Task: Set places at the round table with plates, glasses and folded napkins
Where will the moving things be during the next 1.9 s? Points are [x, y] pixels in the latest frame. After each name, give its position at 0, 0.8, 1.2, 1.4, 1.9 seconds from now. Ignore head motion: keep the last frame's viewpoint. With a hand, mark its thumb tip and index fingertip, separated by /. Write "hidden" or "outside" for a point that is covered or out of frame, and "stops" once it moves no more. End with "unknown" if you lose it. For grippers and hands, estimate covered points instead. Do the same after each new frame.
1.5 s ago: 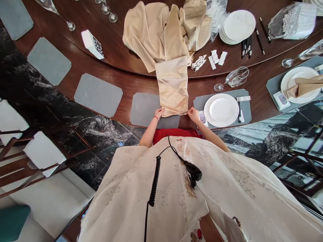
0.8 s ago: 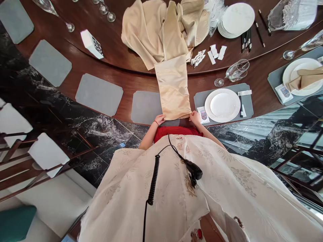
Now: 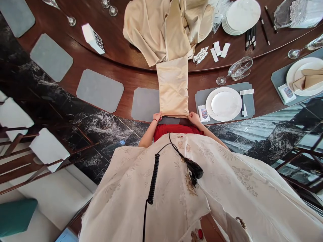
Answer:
left hand: [163, 111]/[161, 115] [164, 118]/[161, 118] [164, 116]/[161, 118] [164, 116]/[161, 117] [161, 104]/[159, 102]
right hand: [190, 117]/[191, 117] [189, 118]/[191, 117] [189, 118]/[190, 118] [189, 119]/[190, 118] [197, 101]/[199, 96]

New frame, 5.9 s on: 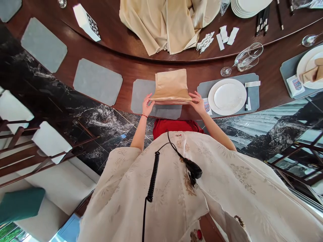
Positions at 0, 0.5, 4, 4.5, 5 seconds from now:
beige cloth napkin: [171, 87] [173, 97] [197, 114] [187, 112] [184, 112]
left hand: [156, 98]/[152, 102] [162, 108]/[160, 109] [191, 107]/[190, 102] [186, 107]/[186, 108] [185, 113]/[185, 116]

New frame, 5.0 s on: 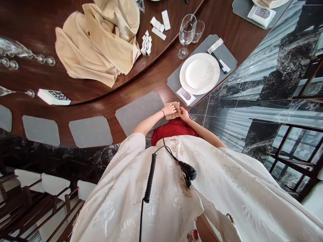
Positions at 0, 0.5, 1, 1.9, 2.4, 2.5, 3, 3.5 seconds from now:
beige cloth napkin: [173, 110] [169, 112] [170, 112] [179, 112] [192, 98] [194, 89] [203, 74] [195, 76]
left hand: [173, 111]/[175, 113] [173, 112]/[172, 115] [174, 108]/[175, 109] [174, 114]/[173, 114] [193, 101]/[194, 94] [197, 92]/[195, 87] [204, 74]/[204, 73] [180, 83]/[182, 79]
right hand: [177, 113]/[177, 109] [175, 116]/[172, 116] [175, 117]/[169, 117] [179, 114]/[181, 112] [190, 96]/[189, 97] [199, 91]/[198, 91] [202, 80]/[202, 76] [199, 81]/[200, 75]

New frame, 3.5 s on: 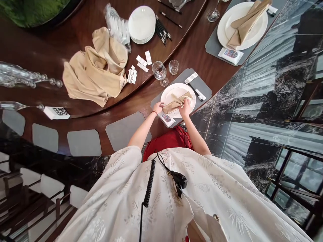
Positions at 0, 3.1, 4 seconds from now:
round wooden turntable: [76, 37] [49, 27] [35, 32]
left hand: [163, 106]/[165, 103] [101, 107]/[105, 107] [80, 119]/[87, 117]
right hand: [180, 106]/[180, 100] [152, 81]/[151, 81] [126, 99]/[129, 101]

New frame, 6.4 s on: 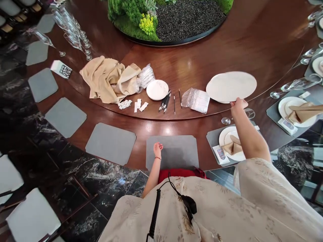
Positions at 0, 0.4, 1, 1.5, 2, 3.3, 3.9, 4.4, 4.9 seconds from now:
large white plate: [231, 87] [198, 136] [172, 156] stops
small white plate: [157, 89] [157, 89] [157, 89] [157, 89] [157, 89] [157, 89] [165, 129] [173, 153] [172, 153]
left hand: [157, 141]/[159, 143] [162, 136]/[166, 136] [159, 152]/[160, 155] [160, 160]/[160, 161] [159, 161]/[157, 156] [155, 97]/[154, 97] [156, 131]/[155, 131] [164, 151]/[163, 150] [163, 153]/[163, 149]
right hand: [237, 99]/[239, 98] [210, 114]/[210, 118] [187, 151]/[186, 150] [186, 147]/[185, 144] [187, 145]/[187, 145] [187, 146]/[184, 146] [183, 147]/[181, 146] [183, 155]/[183, 156] [183, 156]/[184, 157]

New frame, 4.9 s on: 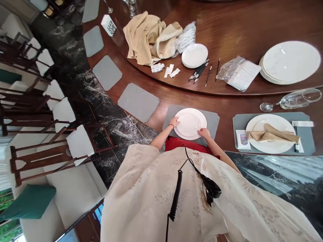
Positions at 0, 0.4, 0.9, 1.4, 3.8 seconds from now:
left hand: [180, 122]/[181, 120] [178, 122]/[180, 121] [178, 120]/[178, 117] [177, 123]/[174, 118] [175, 75]/[175, 72]
right hand: [198, 131]/[199, 133] [198, 130]/[199, 131] [201, 128]/[202, 129] [200, 127]/[203, 128] [227, 77]/[228, 77]

